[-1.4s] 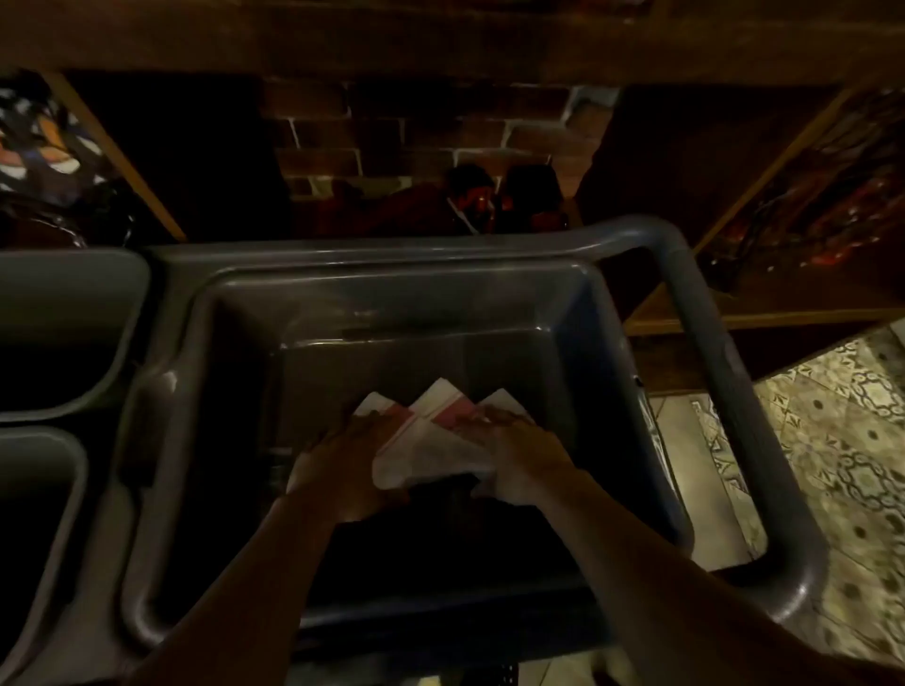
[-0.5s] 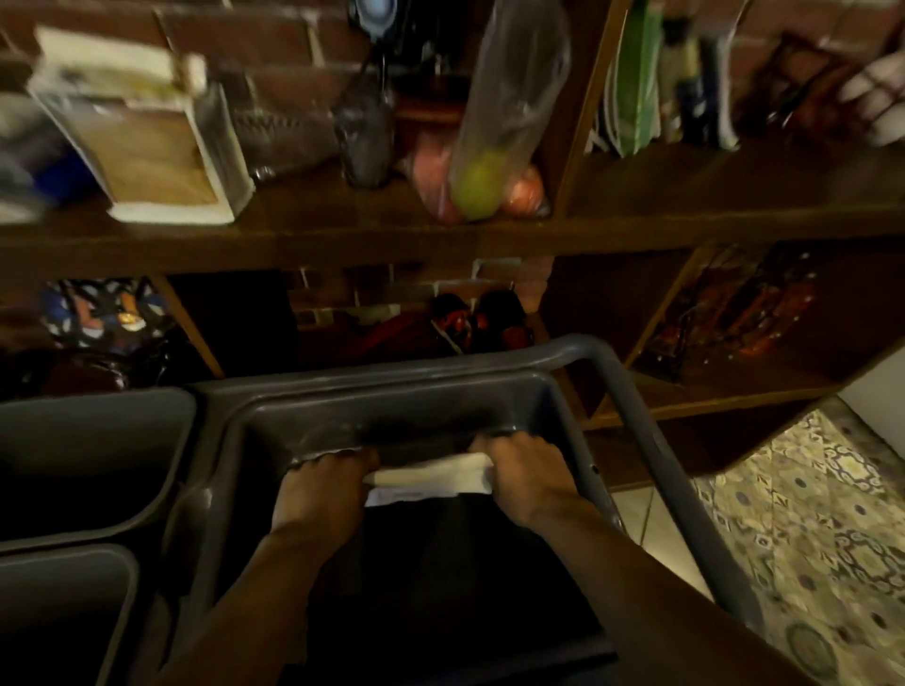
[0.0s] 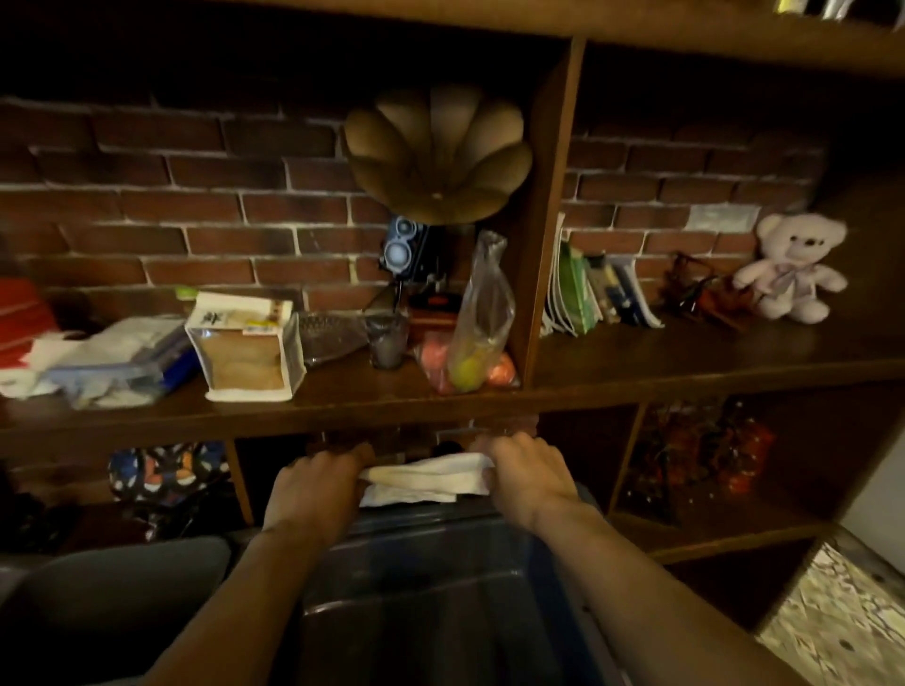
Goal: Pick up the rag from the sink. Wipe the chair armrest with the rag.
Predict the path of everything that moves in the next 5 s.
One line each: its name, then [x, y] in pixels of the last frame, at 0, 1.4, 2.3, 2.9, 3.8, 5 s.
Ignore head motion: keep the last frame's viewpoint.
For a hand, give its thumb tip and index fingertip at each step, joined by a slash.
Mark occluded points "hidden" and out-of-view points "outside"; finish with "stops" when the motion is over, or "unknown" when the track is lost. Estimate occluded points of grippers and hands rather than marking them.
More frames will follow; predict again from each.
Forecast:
white rag with red stripes: [427, 478] outside outside outside outside outside
left hand: [371, 475]/[378, 458] outside outside outside outside outside
right hand: [489, 473]/[468, 451] outside outside outside outside outside

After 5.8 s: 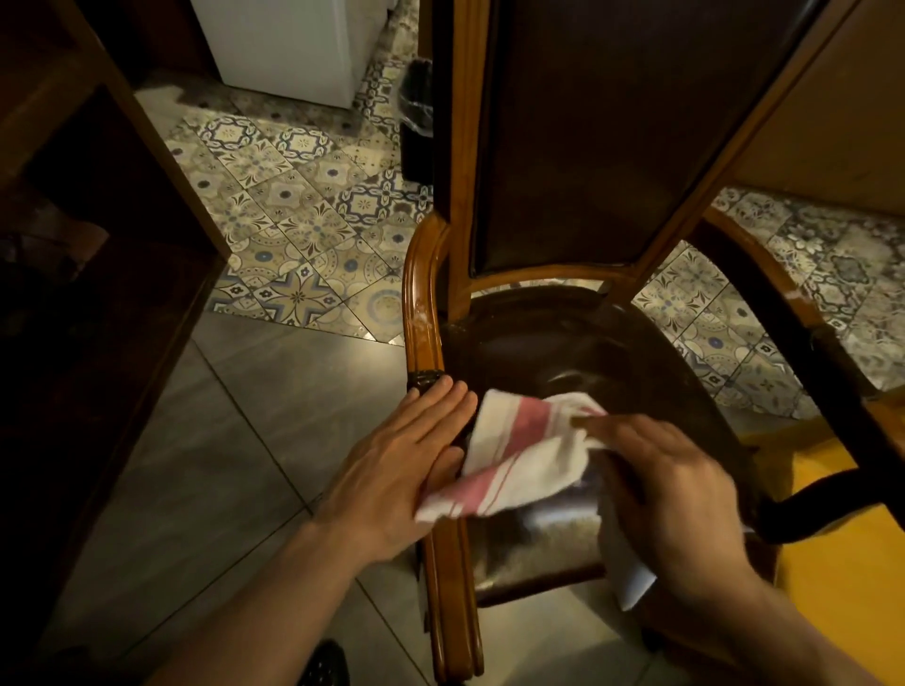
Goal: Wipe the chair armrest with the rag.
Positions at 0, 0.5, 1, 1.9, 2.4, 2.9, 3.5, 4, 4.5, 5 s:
white rag with red stripes: [534, 455] [411, 324] [396, 258] [407, 334] [415, 379] [450, 445] [519, 446] outside outside outside
left hand: [458, 445]/[471, 391] [468, 457]/[473, 399] [463, 463]/[469, 395] [468, 451]/[471, 397] [472, 477]/[474, 438] [446, 461]/[441, 382] [458, 455]/[490, 393] [729, 308]/[851, 223] outside outside
right hand: [598, 456]/[581, 428] [457, 330]/[445, 293] [412, 267]/[401, 236] [424, 341]/[397, 311] [435, 373]/[408, 350] [439, 425]/[432, 419] [585, 466]/[570, 427] outside outside outside

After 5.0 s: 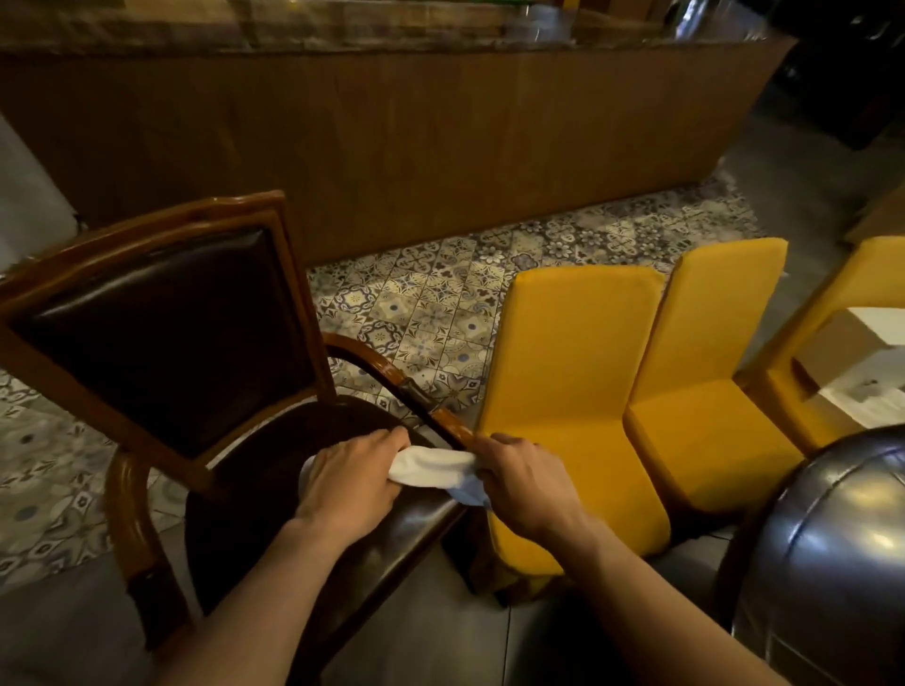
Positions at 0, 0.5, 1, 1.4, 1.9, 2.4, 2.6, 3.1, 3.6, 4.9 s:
white rag with red stripes: [433, 471] [440, 408] [443, 411] [450, 410] [449, 416] [472, 446] [484, 457] [450, 428] [437, 424] [352, 342]
left hand: [403, 479]/[411, 447] [417, 422]/[414, 394] [443, 450]/[439, 388] [464, 416]/[444, 394] [464, 422]/[448, 398] [492, 450]/[481, 425] [497, 463]/[495, 439] [456, 436]/[455, 406] [440, 436]/[440, 407] [363, 341]/[361, 329]
right hand: [475, 468]/[469, 456] [469, 401]/[463, 393] [456, 401]/[444, 398] [463, 398]/[447, 396] [433, 391]/[401, 388] [448, 377]/[402, 390] [446, 378]/[401, 390] [436, 386]/[401, 389] [443, 385]/[401, 388] [430, 403]/[407, 387]

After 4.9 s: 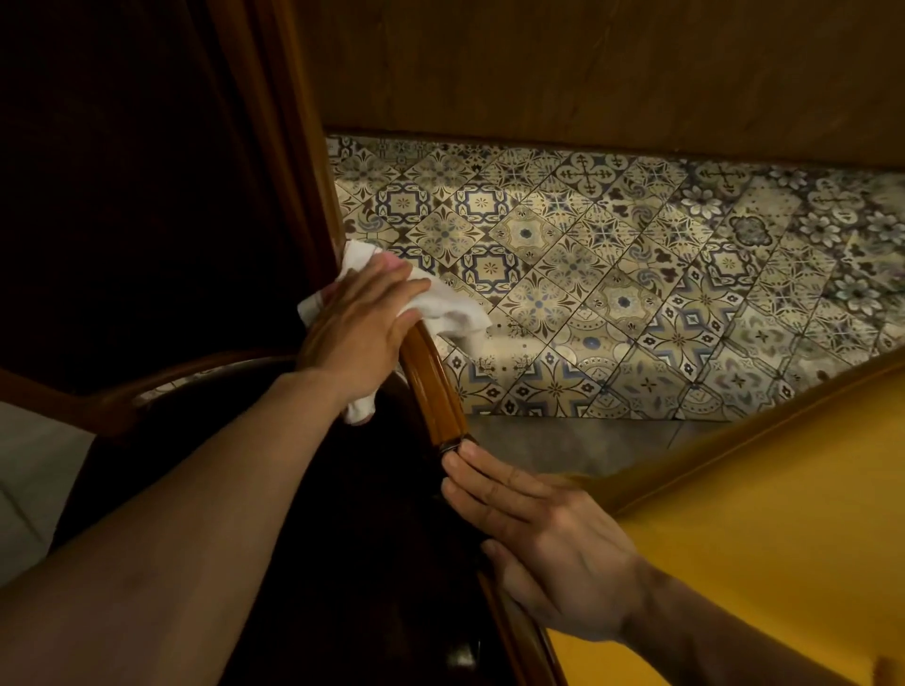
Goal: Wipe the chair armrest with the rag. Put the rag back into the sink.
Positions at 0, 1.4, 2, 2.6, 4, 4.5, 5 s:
white rag with red stripes: [392, 300] [463, 478] [507, 673] hidden hidden hidden hidden
left hand: [413, 308]/[423, 278] [491, 476]/[511, 437] [552, 613]/[584, 570] unknown
right hand: [488, 538]/[450, 474] [498, 629]/[470, 531] [557, 650]/[563, 522] unknown

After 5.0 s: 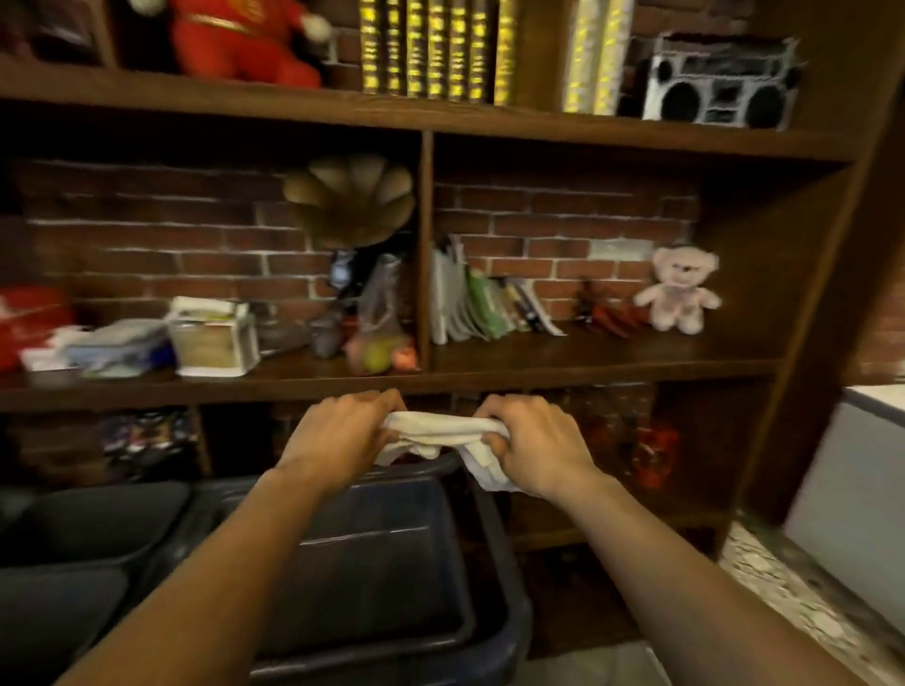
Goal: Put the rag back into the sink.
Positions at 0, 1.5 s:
white rag with red stripes: [441, 438] [320, 586]
left hand: [401, 435]/[405, 417] [294, 620]/[312, 591]
right hand: [485, 433]/[474, 424] [332, 620]/[343, 588]

